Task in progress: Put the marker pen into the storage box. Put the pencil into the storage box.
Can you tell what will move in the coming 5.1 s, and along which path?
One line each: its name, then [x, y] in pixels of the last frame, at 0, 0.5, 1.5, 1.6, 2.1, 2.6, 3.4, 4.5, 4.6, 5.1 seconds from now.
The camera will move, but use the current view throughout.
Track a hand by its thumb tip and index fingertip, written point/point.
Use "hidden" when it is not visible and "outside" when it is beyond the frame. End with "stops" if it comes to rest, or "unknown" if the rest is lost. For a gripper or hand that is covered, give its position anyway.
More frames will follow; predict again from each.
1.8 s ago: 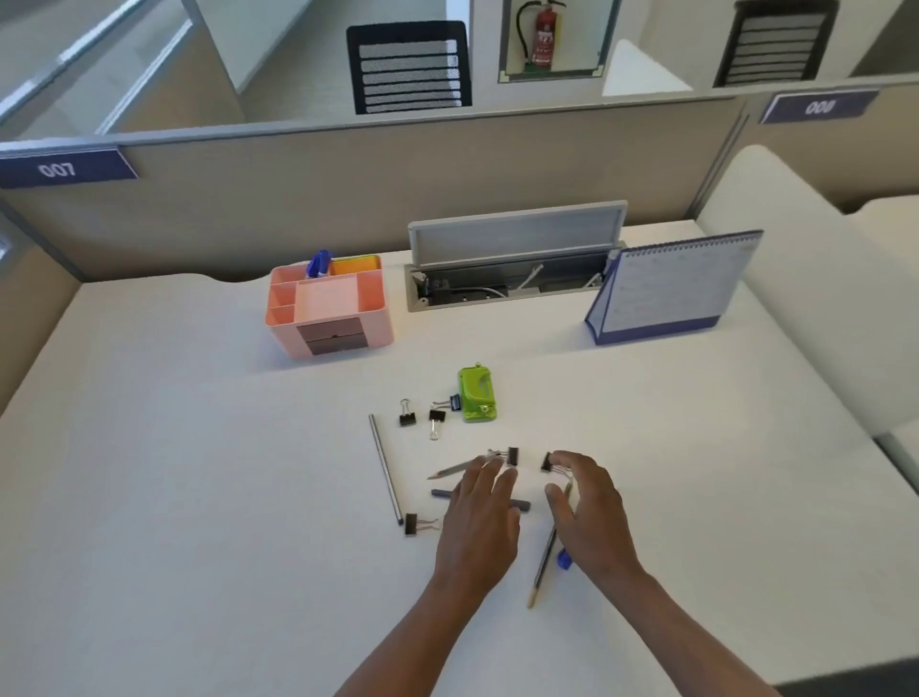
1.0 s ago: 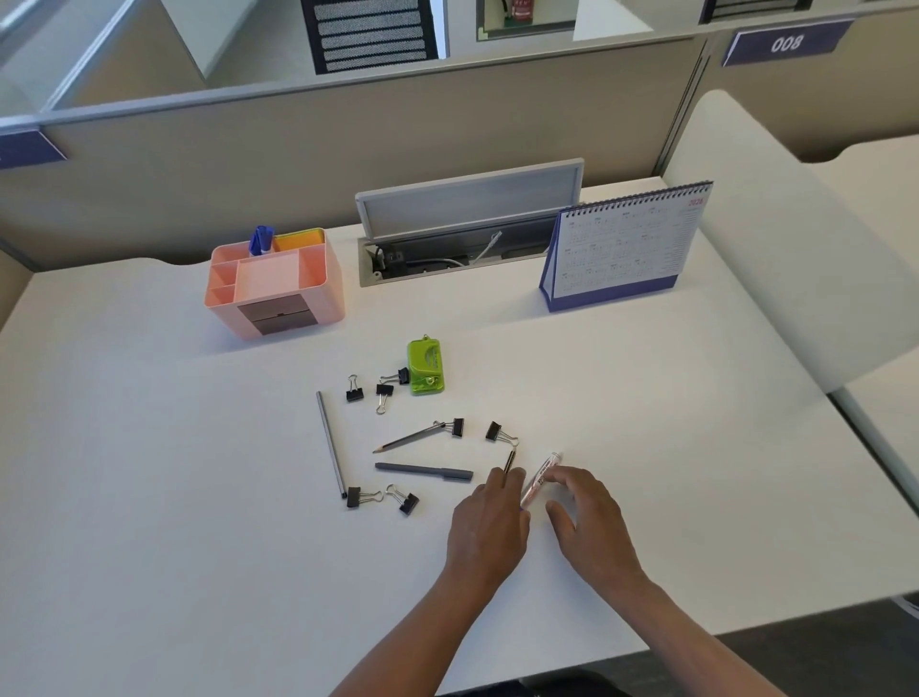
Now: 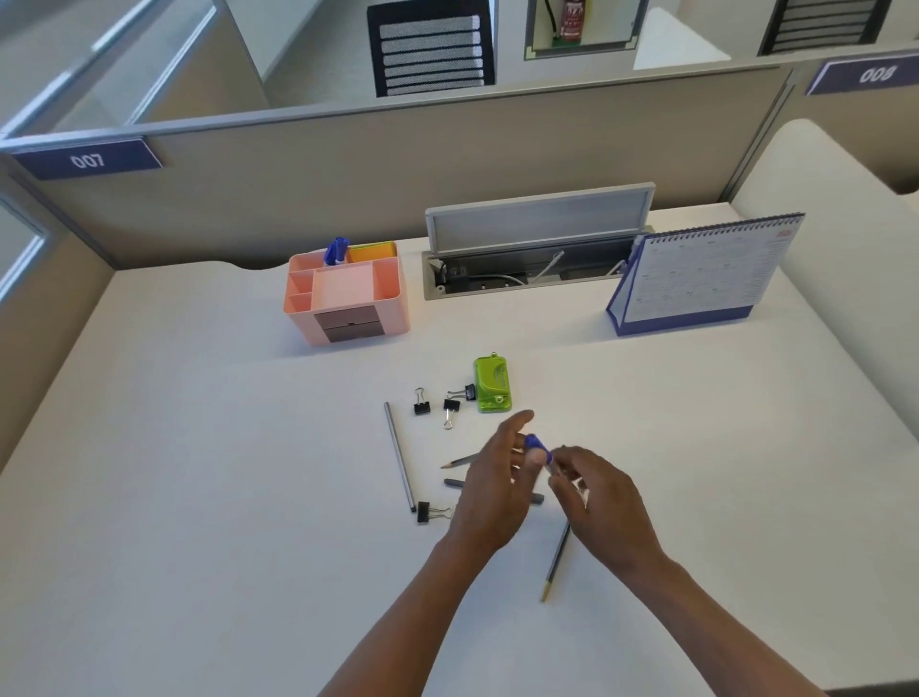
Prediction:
blue-capped marker pen: [546, 454] [444, 416] [333, 250] [324, 222] [314, 227] [325, 258] stops
long silver pencil: [399, 457] [399, 457] [399, 457] [399, 457] [399, 457] [399, 457] [399, 457] [389, 441] [401, 443] [387, 415]
left hand: [540, 450]/[535, 418] [446, 459]/[443, 440] [330, 330]/[311, 292] [331, 332]/[313, 291] [332, 338]/[316, 298] [332, 339]/[317, 299] [336, 341]/[314, 298] [395, 473]/[385, 475] [386, 476]/[381, 480] [368, 453]/[364, 464]
right hand: [553, 476]/[547, 467] [441, 429]/[439, 409] [338, 231]/[334, 202] [332, 206]/[330, 181] [307, 210]/[303, 193] [331, 240]/[325, 247] [349, 240]/[343, 218] [432, 476]/[419, 449] [434, 476]/[421, 449] [397, 404]/[402, 372]

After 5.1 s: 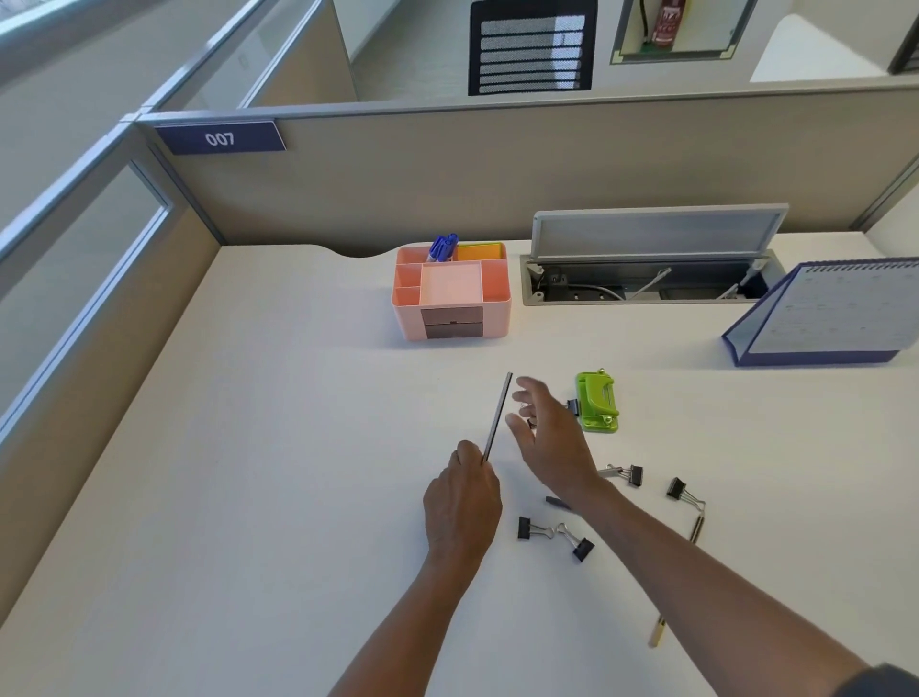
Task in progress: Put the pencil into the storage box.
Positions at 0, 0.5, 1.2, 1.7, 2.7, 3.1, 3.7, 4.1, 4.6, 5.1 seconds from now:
long silver pencil: [495, 423] [464, 332] [403, 227] [398, 259] stops
dark pencil with gold end: [694, 535] [694, 535] [694, 535] [694, 535] [694, 535] [694, 535] [694, 535] [694, 570] [700, 555] [642, 484]
left hand: [480, 461]/[476, 472] [450, 384]/[448, 364] [436, 338]/[420, 294] [431, 339]/[419, 295] [471, 366]/[454, 325] [537, 443]/[536, 406] [676, 552]/[660, 548] [699, 585]/[667, 565] [674, 603]/[675, 593] [625, 512]/[619, 512]
right hand: [511, 414]/[518, 381] [467, 297]/[473, 274] [403, 191]/[401, 181] [390, 231]/[388, 223] [457, 281]/[454, 257] [548, 382]/[542, 359] [711, 538]/[704, 511] [733, 565]/[727, 538] [726, 549]/[734, 521] [660, 476]/[666, 445]

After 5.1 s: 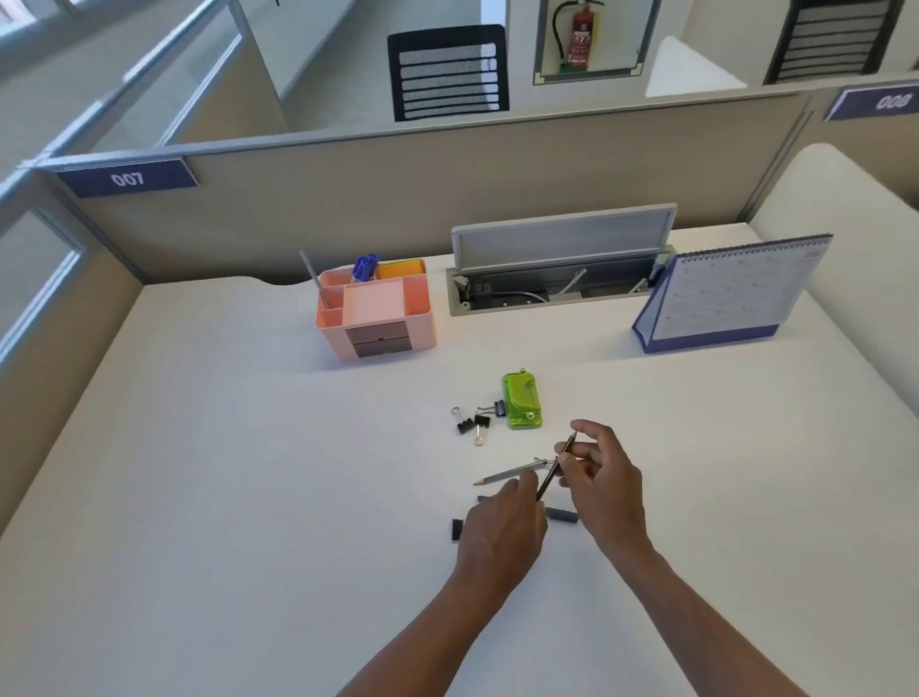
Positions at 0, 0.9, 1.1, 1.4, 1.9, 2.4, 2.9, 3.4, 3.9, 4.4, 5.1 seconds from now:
dark pencil with gold end: [553, 470] [339, 311] [328, 267] [314, 247] [319, 283] stops
left hand: [538, 498]/[533, 499] [336, 343]/[334, 330] [329, 346]/[323, 311] [341, 353]/[322, 314] [341, 357]/[323, 317] [344, 358]/[325, 317] [352, 360]/[323, 313] [408, 391]/[381, 341] [477, 471]/[474, 435] [492, 478]/[496, 472] [474, 483]/[488, 474]
right hand: [568, 461]/[570, 431] [336, 269]/[331, 260] [325, 221]/[324, 213] [313, 211]/[313, 207] [314, 256]/[314, 253] [313, 265]/[312, 257] [337, 272]/[337, 256] [400, 332]/[391, 310] [497, 438]/[481, 411] [557, 478]/[539, 447] [549, 464]/[536, 437]

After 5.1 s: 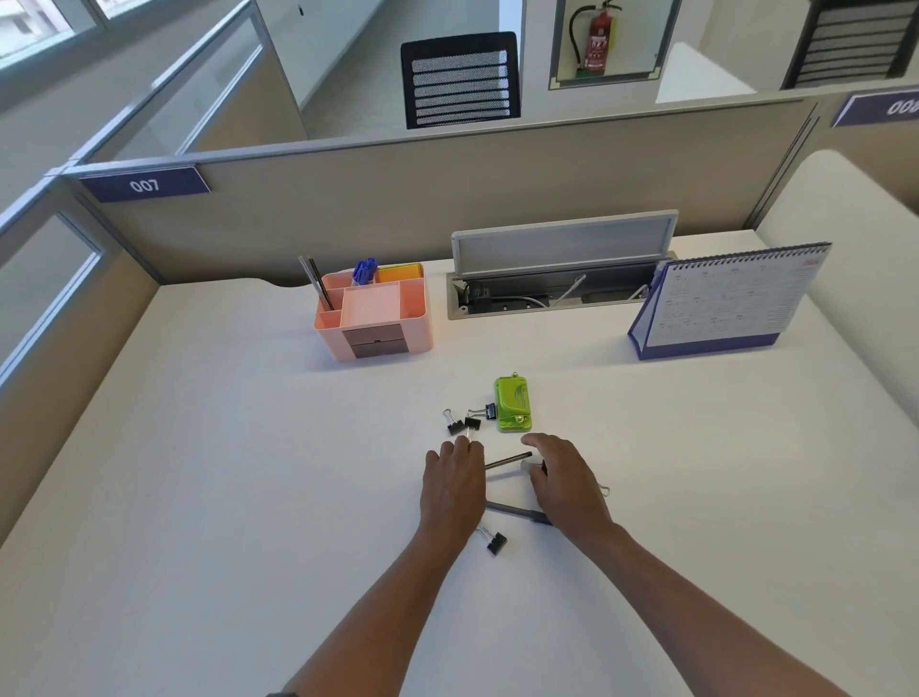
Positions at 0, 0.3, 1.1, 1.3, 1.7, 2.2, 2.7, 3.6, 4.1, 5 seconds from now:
short grey pencil: [503, 461] [486, 441] [366, 383] [341, 357] [328, 290] [329, 288] [330, 297] stops
left hand: [460, 484]/[474, 476] [471, 436]/[474, 434] [365, 382]/[373, 379] [339, 357]/[349, 351] [330, 352]/[318, 317] [343, 357]/[326, 317] [341, 357]/[326, 318] [395, 409]/[387, 374] [485, 511]/[500, 483] [474, 541]/[487, 519]
right hand: [535, 468]/[523, 440] [505, 450]/[497, 446] [367, 357]/[363, 349] [346, 339]/[343, 334] [335, 268]/[334, 268] [327, 269]/[326, 269] [330, 283]/[331, 279] [440, 351]/[433, 340] [524, 509]/[512, 480] [563, 544]/[550, 507]

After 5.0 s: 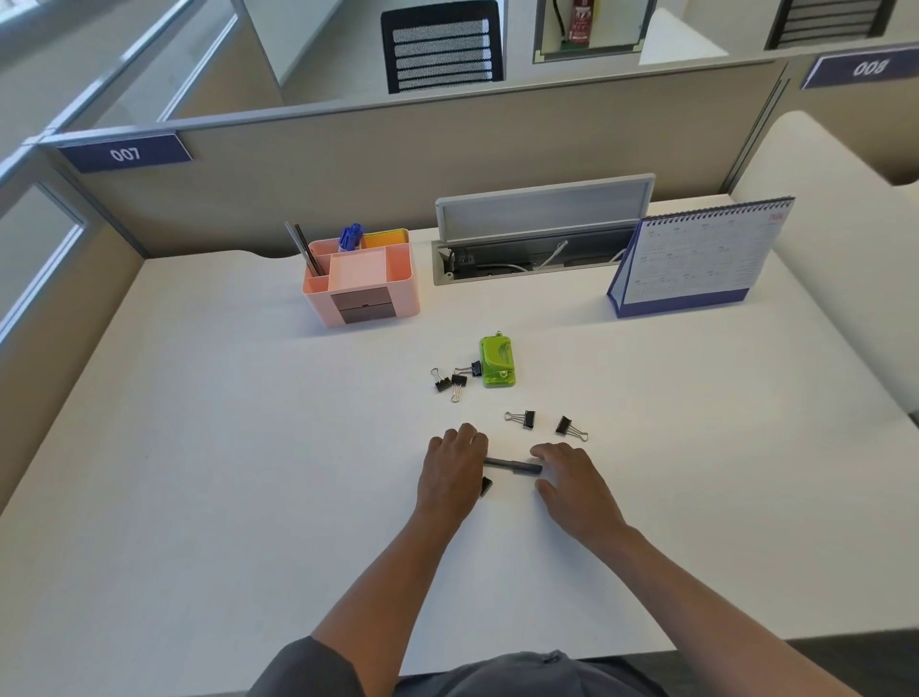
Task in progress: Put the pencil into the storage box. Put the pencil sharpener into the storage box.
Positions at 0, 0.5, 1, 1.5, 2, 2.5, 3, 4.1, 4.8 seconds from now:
dark grey pen: [503, 464] [493, 423] [418, 349] [332, 263] [316, 268] [308, 274] stops
left hand: [462, 485]/[474, 464] [449, 426]/[465, 426] [381, 369]/[394, 367] [316, 335]/[312, 290] [315, 327]/[304, 285] [319, 330]/[303, 285] [348, 351]/[326, 309] [483, 394]/[487, 386] [493, 347]/[479, 351]
right hand: [545, 483]/[533, 451] [517, 427]/[520, 419] [432, 331]/[432, 320] [339, 235]/[340, 226] [310, 250]/[311, 243] [325, 264]/[323, 243] [400, 307]/[392, 295] [545, 425]/[533, 409] [551, 385]/[541, 368]

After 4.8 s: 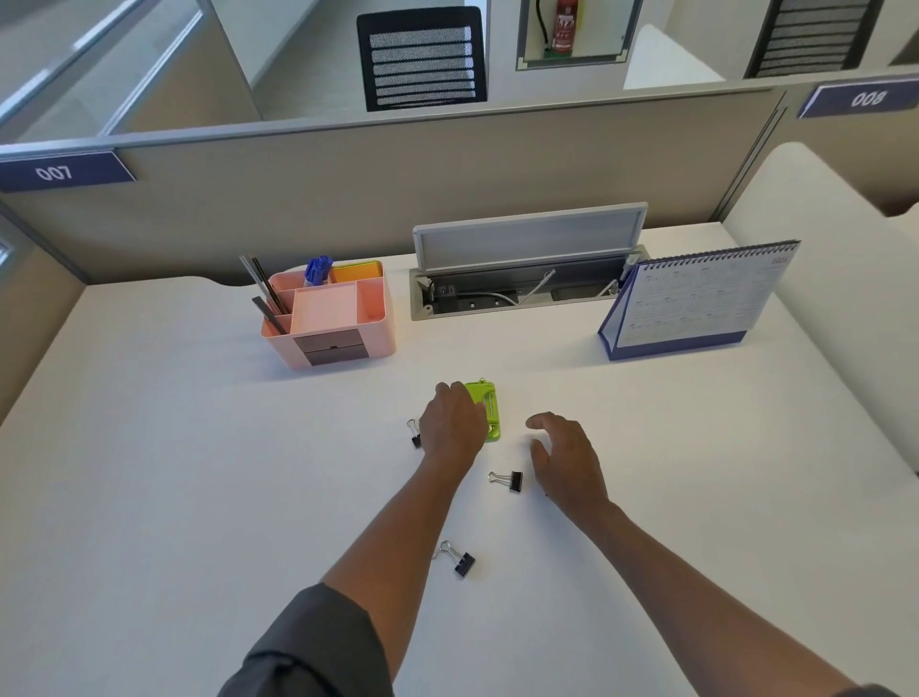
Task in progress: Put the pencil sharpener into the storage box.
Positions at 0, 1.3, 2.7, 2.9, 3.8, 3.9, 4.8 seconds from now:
green pencil sharpener: [484, 410] [447, 388] [356, 302] [358, 303] [352, 298] stops
left hand: [475, 401]/[460, 404] [448, 373]/[445, 370] [331, 371]/[322, 313] [333, 372]/[321, 313] [333, 367]/[322, 316] [330, 367]/[317, 322] [325, 400]/[322, 354]
right hand: [540, 444]/[529, 425] [446, 376]/[450, 364] [351, 296]/[369, 287] [354, 301]/[374, 295] [355, 295]/[365, 268] [351, 314]/[364, 279] [359, 322]/[366, 279]

